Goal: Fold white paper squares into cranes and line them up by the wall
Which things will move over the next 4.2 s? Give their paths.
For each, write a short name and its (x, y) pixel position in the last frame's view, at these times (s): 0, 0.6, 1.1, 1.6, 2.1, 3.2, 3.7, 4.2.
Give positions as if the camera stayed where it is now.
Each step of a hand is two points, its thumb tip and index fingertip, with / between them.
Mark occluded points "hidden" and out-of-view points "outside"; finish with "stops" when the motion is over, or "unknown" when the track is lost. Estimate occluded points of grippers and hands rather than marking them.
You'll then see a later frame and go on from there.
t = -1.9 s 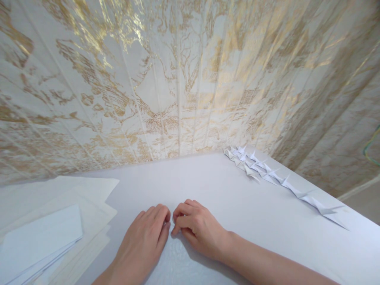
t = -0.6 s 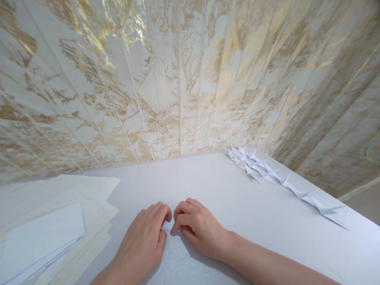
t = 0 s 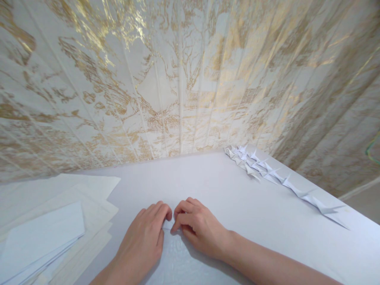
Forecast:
right hand: (181, 226)/(171, 235) (181, 226)/(172, 234) (183, 225)/(171, 235) (181, 225)/(172, 236) (183, 226)/(169, 231) (182, 227)/(176, 237) (183, 226)/(174, 234) (184, 225)/(181, 239)

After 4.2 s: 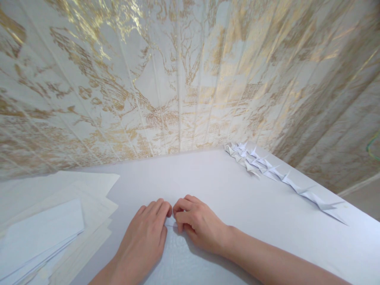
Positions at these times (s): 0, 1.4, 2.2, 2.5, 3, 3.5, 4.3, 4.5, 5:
left hand: (159, 224)/(169, 224) (158, 224)/(168, 225) (161, 225)/(169, 225) (162, 224)/(170, 224) (159, 222)/(169, 223) (164, 221)/(169, 225) (166, 218)/(170, 224) stops
right hand: (184, 222)/(180, 235) (186, 221)/(171, 228) (185, 222)/(171, 228) (183, 222)/(175, 232) (184, 220)/(178, 234) (184, 221)/(173, 230) (186, 220)/(174, 227) (187, 218)/(175, 224) (185, 218)/(181, 231)

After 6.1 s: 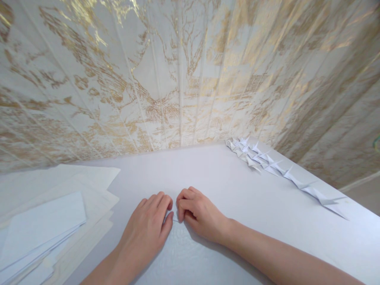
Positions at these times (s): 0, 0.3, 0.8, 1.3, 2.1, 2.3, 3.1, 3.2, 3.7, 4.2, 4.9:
left hand: (168, 212)/(171, 216) (167, 211)/(170, 216) (161, 211)/(169, 216) (165, 207)/(170, 212) (173, 226)/(177, 218) (174, 222)/(179, 217) (174, 218)/(181, 201) (173, 215)/(180, 197) (175, 211)/(178, 205) (173, 211)/(180, 200) (176, 217)/(191, 200)
right hand: (186, 211)/(181, 225) (188, 211)/(174, 216) (184, 215)/(173, 226) (187, 212)/(178, 224) (187, 216)/(170, 196) (188, 215)/(171, 195) (180, 209)/(175, 190) (179, 212)/(173, 192) (179, 216)/(172, 193) stops

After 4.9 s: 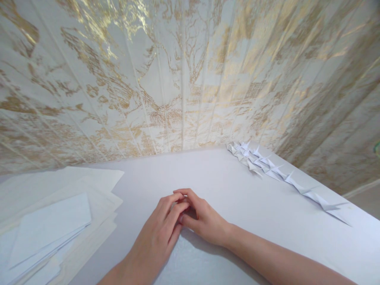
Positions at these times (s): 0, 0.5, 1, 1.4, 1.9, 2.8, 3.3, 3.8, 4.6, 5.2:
partly folded white paper crane: (181, 214) (180, 213) (172, 213) (169, 232) (161, 244) (156, 258) (170, 213) (173, 207) (177, 216) (179, 217)
left hand: (178, 219)/(192, 203) (177, 218)/(193, 207) (173, 214)/(171, 220) (172, 207)/(169, 218) (170, 209)/(167, 215) (163, 193)/(166, 205) (172, 202)/(173, 197) (171, 203)/(171, 192) (173, 207)/(173, 211) (171, 214)/(183, 214)
right hand: (181, 218)/(173, 197) (182, 218)/(172, 198) (179, 217)/(173, 196) (173, 244)/(167, 204) (178, 235)/(168, 203) (160, 270)/(157, 254) (183, 209)/(179, 214) (183, 207)/(181, 211) (188, 214)/(181, 206) (191, 214)/(182, 214)

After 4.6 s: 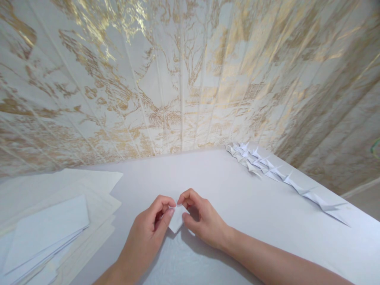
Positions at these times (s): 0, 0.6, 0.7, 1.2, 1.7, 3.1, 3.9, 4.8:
left hand: (172, 210)/(172, 213) (170, 217)/(182, 216) (171, 218)/(184, 217) (177, 227)/(181, 219) (175, 225)/(178, 223) (175, 222)/(177, 226) (177, 227)/(180, 226) (179, 225)/(184, 221)
right hand: (187, 216)/(180, 208) (190, 216)/(181, 216) stops

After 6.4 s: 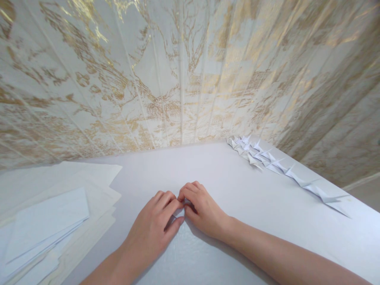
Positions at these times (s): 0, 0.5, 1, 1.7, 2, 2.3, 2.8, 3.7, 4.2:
left hand: (180, 216)/(184, 213) (179, 218)/(184, 213) (180, 218)/(180, 217) (173, 200)/(171, 210) (179, 210)/(176, 208) (174, 205)/(174, 211) (175, 207)/(176, 209) (178, 201)/(181, 205) (176, 202)/(174, 209)
right hand: (191, 208)/(182, 209) (192, 207)/(182, 209) (194, 206)/(180, 204) (179, 213)/(178, 209) (182, 209)/(181, 211) (189, 200)/(180, 204) (186, 201)/(179, 203) (181, 208)/(179, 205) (179, 207)/(178, 209)

